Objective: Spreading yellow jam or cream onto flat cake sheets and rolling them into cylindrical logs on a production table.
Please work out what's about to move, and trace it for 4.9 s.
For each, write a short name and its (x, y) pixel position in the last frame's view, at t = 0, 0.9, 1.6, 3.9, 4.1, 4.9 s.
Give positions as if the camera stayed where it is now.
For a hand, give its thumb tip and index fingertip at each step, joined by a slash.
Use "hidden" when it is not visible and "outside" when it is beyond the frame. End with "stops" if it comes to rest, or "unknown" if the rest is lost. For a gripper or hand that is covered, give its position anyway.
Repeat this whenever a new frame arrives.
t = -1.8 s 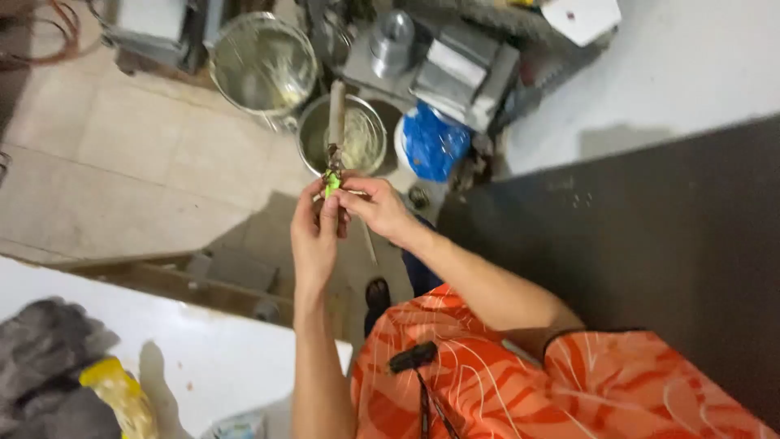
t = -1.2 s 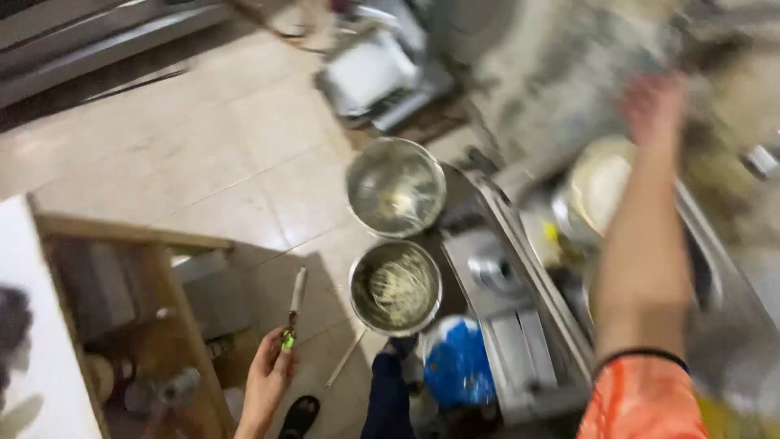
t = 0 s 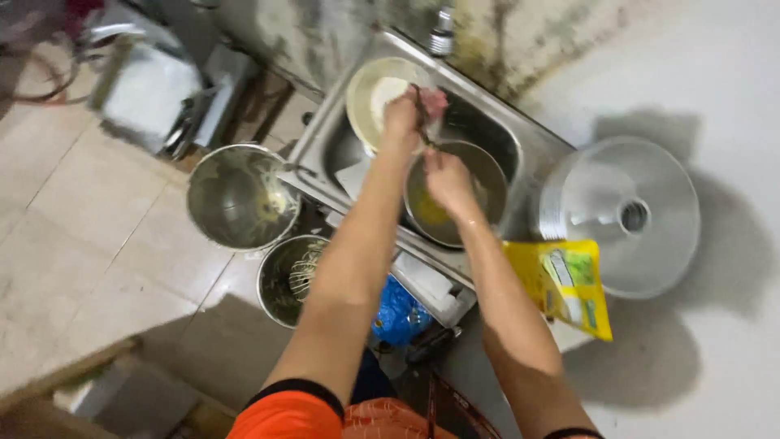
green-handled offset spatula: (424, 132) (443, 128) (426, 127) (481, 151) (338, 193) outside
left hand: (417, 87)/(435, 89) (448, 90)/(459, 103) (414, 136)/(414, 136) (279, 199)/(283, 196) (145, 240)/(141, 233) outside
right hand: (430, 150)/(425, 164) (438, 118)/(431, 143) (427, 94)/(423, 94) (488, 132)/(482, 138) (421, 136)/(419, 144) outside

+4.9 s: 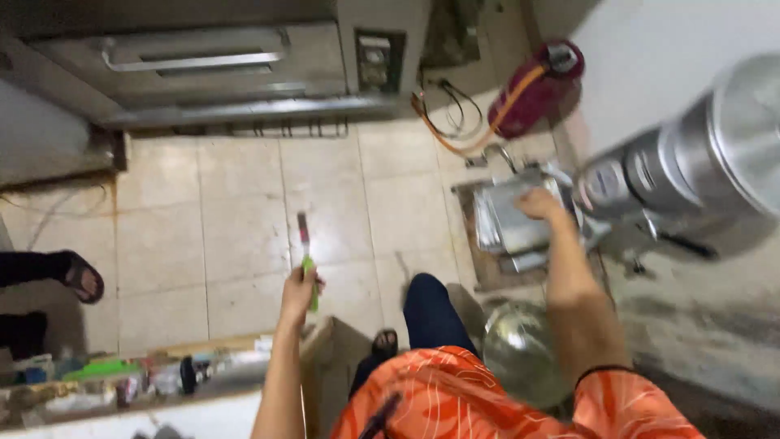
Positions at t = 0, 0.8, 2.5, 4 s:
green-handled offset spatula: (307, 259) (331, 290) outside outside
left hand: (311, 266)/(313, 267) (347, 311)/(341, 312) outside outside
right hand: (516, 205)/(519, 194) (376, 131)/(371, 124) outside outside

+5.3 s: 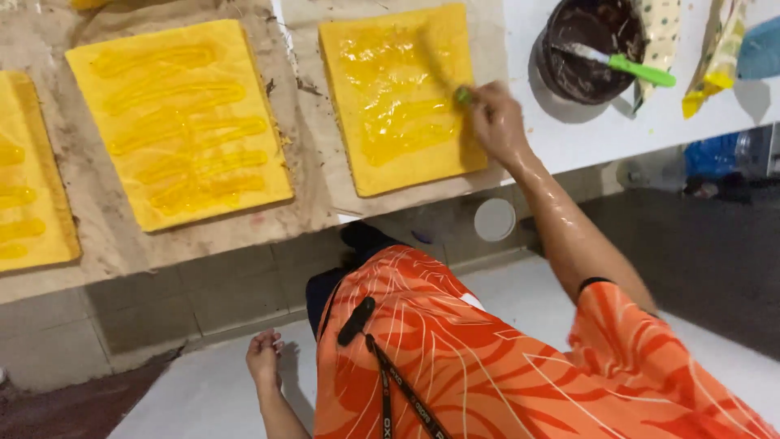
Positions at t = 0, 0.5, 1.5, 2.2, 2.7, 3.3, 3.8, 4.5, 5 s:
green-handled offset spatula: (458, 90) (417, 189) (494, 145) (478, 151) (523, 161) (486, 178) (470, 186) (420, 202) (457, 189)
left hand: (268, 336)/(272, 332) (234, 341)/(240, 337) (256, 327)/(260, 322) (285, 341)/(292, 337) (274, 338)/(281, 332) (271, 314)/(275, 319) (270, 320)/(271, 321) (215, 344)/(218, 346) (187, 347)/(193, 343)
right hand: (477, 103)/(462, 92) (439, 194)/(419, 183) (530, 155)/(502, 138) (493, 148)/(479, 142) (533, 167)/(519, 154) (510, 193)/(499, 174) (489, 199)/(480, 187) (449, 229)/(431, 210) (449, 221)/(456, 196)

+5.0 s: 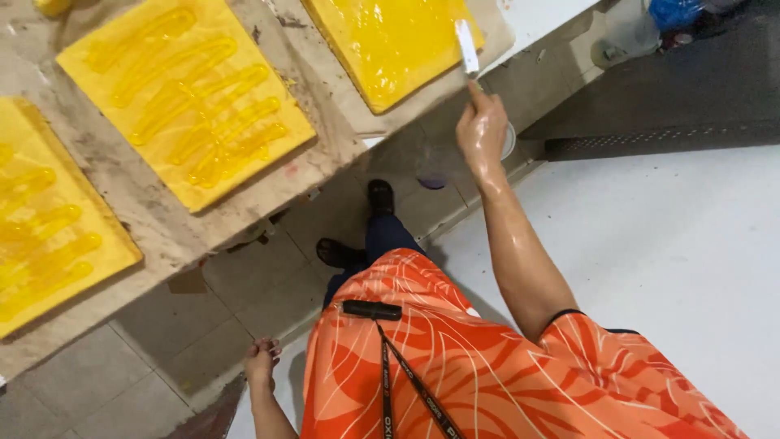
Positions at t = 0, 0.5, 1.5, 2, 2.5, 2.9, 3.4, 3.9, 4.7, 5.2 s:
green-handled offset spatula: (472, 71) outside (274, 98) (224, 35) (144, 99) (243, 152) (281, 139) (250, 15) (125, 241) (23, 135)
left hand: (266, 343)/(270, 339) (238, 347)/(248, 347) (197, 387)/(204, 383) (195, 389)/(204, 384) (244, 371)/(252, 365) (264, 381)/(270, 377) (248, 378)/(257, 373) (193, 402)/(203, 399) (168, 397)/(176, 390) outside
right hand: (474, 106)/(472, 79) outside (290, 108)/(283, 99) (240, 48)/(226, 35) (160, 105)/(149, 93) (257, 144)/(252, 142) (317, 175)/(289, 149) outside/(260, 5) (144, 251)/(119, 235) (77, 156)/(26, 142)

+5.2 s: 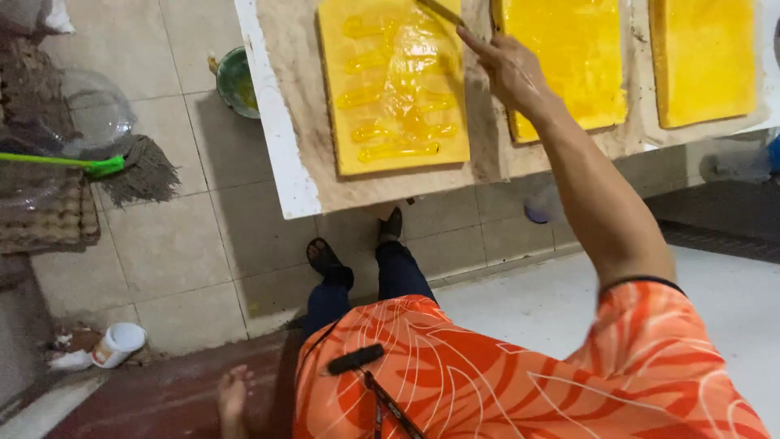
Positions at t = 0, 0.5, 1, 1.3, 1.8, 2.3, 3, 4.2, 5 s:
green-handled offset spatula: (463, 26) (465, 41) (370, 52) (404, 137) (444, 103) (465, 134) (443, 144) (385, 35) (570, 62)
left hand: (241, 364)/(249, 363) (287, 321)/(293, 319) (269, 322)/(274, 325) (186, 355)/(185, 356) (241, 320)/(246, 317) (319, 348)/(323, 346) (175, 348)/(179, 350) (349, 342)/(353, 337) unknown
right hand: (479, 58)/(464, 32) (485, 48)/(474, 34) (386, 75)/(381, 55) (413, 129)/(401, 124) (465, 112)/(453, 98) (487, 130)/(476, 127) (452, 170)/(444, 146) (409, 39)/(402, 32) (607, 84)/(600, 67)

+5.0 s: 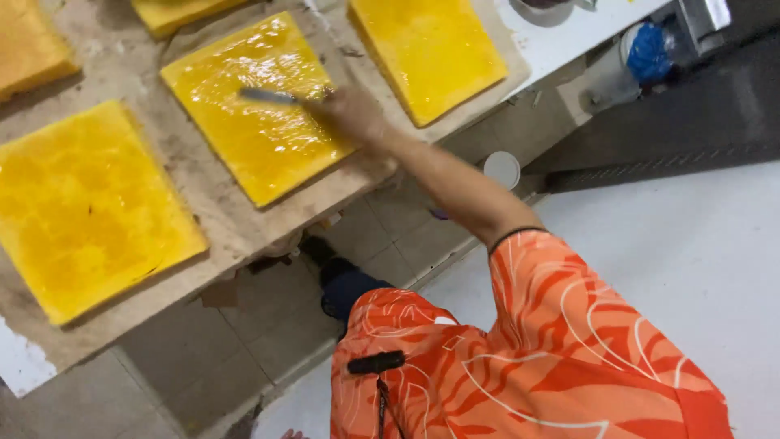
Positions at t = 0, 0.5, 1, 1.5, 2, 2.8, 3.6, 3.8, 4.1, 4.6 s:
green-handled offset spatula: (301, 101) (457, 11) (480, 18) (577, 60) (495, 75) (554, 25) stops
brown parchment paper sheet: (429, 51) (429, 51) (429, 51) (429, 51) (429, 51) (429, 51) (432, 55) (432, 52) (430, 50) (410, 59)
right hand: (320, 118)/(301, 105) (460, 27)/(455, 13) (501, 31)/(490, 14) (579, 74)/(589, 67) (520, 94)/(506, 68) (570, 28)/(583, 19) (515, 82)/(523, 92) (514, 100)/(531, 73) (503, 93)/(499, 94) (506, 93)/(497, 95)

